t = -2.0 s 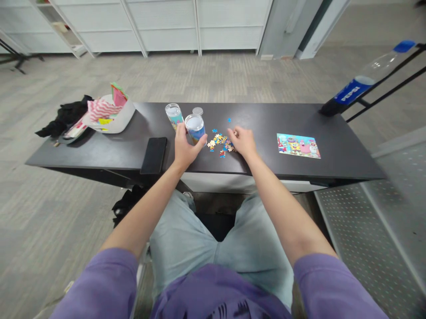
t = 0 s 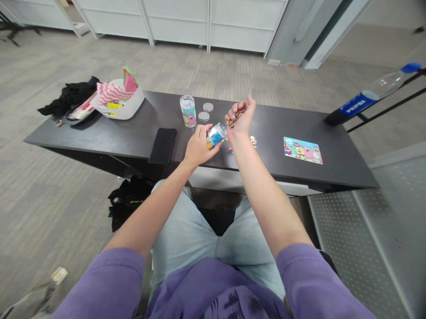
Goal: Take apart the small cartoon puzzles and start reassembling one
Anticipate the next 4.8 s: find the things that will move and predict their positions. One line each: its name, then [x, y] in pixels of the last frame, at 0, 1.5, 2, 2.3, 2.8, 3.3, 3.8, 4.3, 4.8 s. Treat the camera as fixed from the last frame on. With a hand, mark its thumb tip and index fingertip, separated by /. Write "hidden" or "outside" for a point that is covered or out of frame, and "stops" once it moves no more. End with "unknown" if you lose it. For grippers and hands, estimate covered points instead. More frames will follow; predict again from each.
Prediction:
blue cartoon puzzle tube: [216, 136] [215, 136] [215, 136] [211, 129] [210, 128] stops
bunch of small jigsaw pieces: [235, 117] [228, 129] [252, 141] [252, 141] [231, 139] [227, 137] [227, 134] [229, 135] [235, 138]
left hand: [217, 144]/[212, 126] [217, 144]/[213, 128] [219, 143]/[213, 129] [218, 137]/[205, 122] [218, 136]/[204, 122] stops
right hand: [254, 90]/[241, 108] [256, 87]/[237, 111] [263, 83]/[237, 106] [245, 121]/[254, 121] [228, 146]/[235, 134] [222, 147]/[226, 127] [223, 133]/[222, 125] [230, 140]/[230, 129] [240, 148]/[243, 136]

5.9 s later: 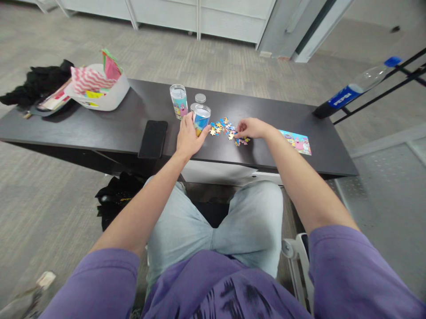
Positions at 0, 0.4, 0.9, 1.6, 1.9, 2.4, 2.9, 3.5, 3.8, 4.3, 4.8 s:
right hand: [235, 137]/[237, 135] [235, 138]/[239, 136] [229, 139]/[231, 132] [231, 139]/[233, 135] [231, 139]/[234, 134] [234, 135]/[234, 132] [208, 109]/[209, 105] [237, 148]/[238, 135] [237, 141]/[239, 136] [237, 139]/[234, 134] [237, 137]/[234, 134]

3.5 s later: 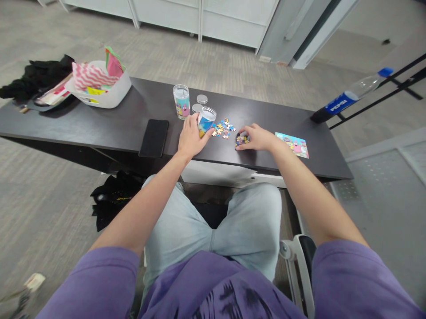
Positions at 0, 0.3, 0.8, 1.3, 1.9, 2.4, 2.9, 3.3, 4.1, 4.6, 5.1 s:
right hand: [237, 149]/[238, 137] [237, 143]/[240, 138] [238, 141]/[235, 136] [237, 139]/[235, 135] [238, 139]/[235, 136] [222, 113]/[226, 105] [234, 129]/[234, 124] [242, 142]/[244, 139] [244, 149]/[244, 145] [241, 154]/[241, 144] [239, 154]/[240, 148]

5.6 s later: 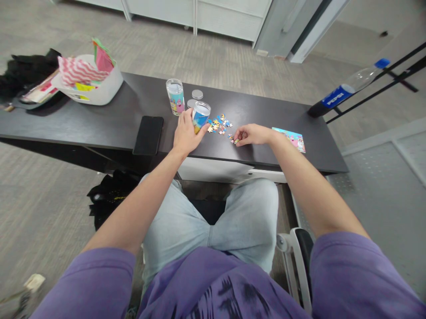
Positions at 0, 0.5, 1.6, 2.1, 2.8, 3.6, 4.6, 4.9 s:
right hand: [235, 147]/[235, 142] [233, 149]/[234, 141] [234, 148]/[234, 145] [236, 147]/[236, 143] [208, 107]/[211, 100] [229, 139]/[227, 137] [224, 125]/[227, 121] [218, 103]/[218, 101]

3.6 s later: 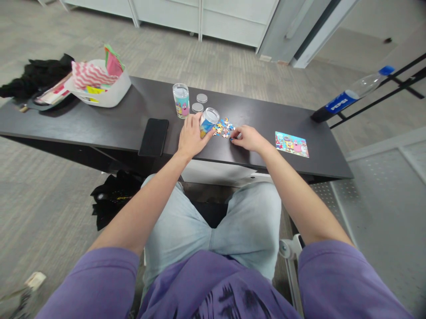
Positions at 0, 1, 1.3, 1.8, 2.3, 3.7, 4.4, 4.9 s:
right hand: [233, 143]/[231, 141] [227, 129]/[231, 125] [223, 108]/[223, 105] [210, 132]/[212, 122] [220, 130]/[226, 120] [218, 129]/[223, 126] [218, 129]/[220, 132] [220, 128]/[221, 135]

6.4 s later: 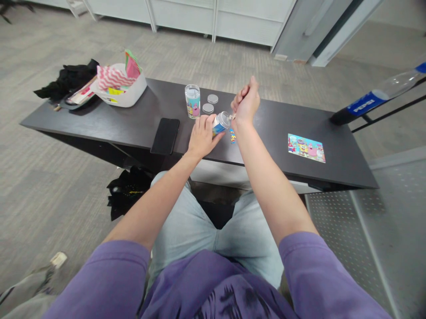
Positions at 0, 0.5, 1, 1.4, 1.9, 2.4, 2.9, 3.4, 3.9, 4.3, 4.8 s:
blue cartoon puzzle tube: [220, 123] [218, 124] [217, 121] [203, 117] [188, 122] [193, 123] [195, 123] [201, 125] stops
bunch of small jigsaw pieces: [236, 113] [233, 136] [233, 136] [252, 139] [232, 133] [214, 130] [225, 135] [231, 137] [233, 139] stops
left hand: [223, 133]/[215, 116] [221, 133]/[215, 116] [224, 130]/[210, 114] [212, 127]/[195, 111] [200, 128]/[182, 115] [203, 129]/[187, 117] [206, 131]/[191, 116] [211, 141]/[193, 115] [242, 151]/[230, 128] [239, 142]/[234, 134] [240, 141]/[235, 138]
right hand: [271, 74]/[244, 94] [270, 74]/[242, 93] [264, 85]/[260, 102] [242, 142]/[248, 134] [225, 138]/[230, 127] [208, 138]/[206, 124] [216, 144]/[220, 124] [236, 147]/[242, 132] [249, 136]/[246, 132] stops

